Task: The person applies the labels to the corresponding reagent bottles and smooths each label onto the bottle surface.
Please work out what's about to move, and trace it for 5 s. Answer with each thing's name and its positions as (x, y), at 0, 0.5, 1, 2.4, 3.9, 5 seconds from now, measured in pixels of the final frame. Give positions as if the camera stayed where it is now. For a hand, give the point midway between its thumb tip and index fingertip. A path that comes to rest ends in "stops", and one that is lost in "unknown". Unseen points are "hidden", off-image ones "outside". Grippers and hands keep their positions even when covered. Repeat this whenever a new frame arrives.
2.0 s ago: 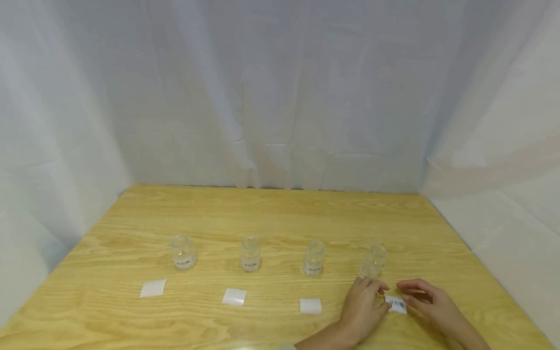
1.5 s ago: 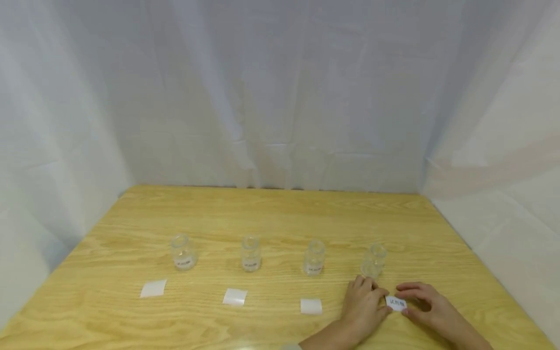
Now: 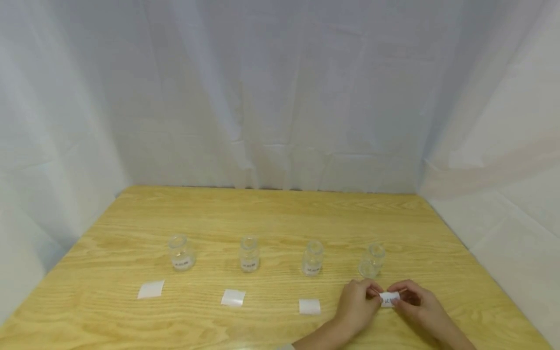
white label with handwritten text: (389, 299) (380, 292) (380, 293) (374, 290) (381, 280) (394, 272)
white label backing paper: hidden hidden hidden hidden (366, 280) (374, 315)
left hand: (372, 292) (361, 285) (362, 284) (363, 284) (347, 273) (351, 301)
right hand: (380, 291) (369, 282) (368, 282) (365, 287) (378, 278) (390, 269)

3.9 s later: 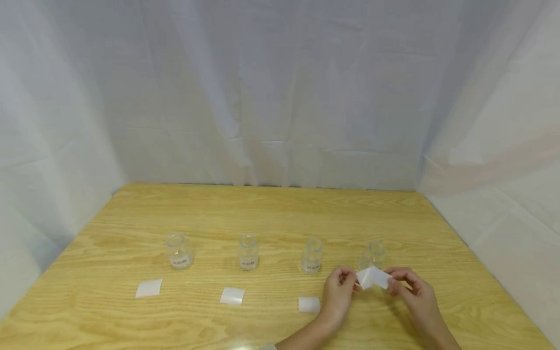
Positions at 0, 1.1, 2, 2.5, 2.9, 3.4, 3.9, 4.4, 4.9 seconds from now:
white label with handwritten text: (382, 278) (394, 269) (381, 281) (376, 280) (381, 280) (380, 278) (378, 278) (373, 273) (374, 272)
white label backing paper: (366, 278) (374, 313) (376, 319) stops
left hand: (347, 271) (351, 298) (368, 282) (370, 282) (369, 276) (364, 273) (360, 271) (353, 258) (355, 257)
right hand: (378, 276) (390, 267) (376, 276) (369, 280) (377, 271) (376, 275) (375, 273) (371, 270) (371, 267)

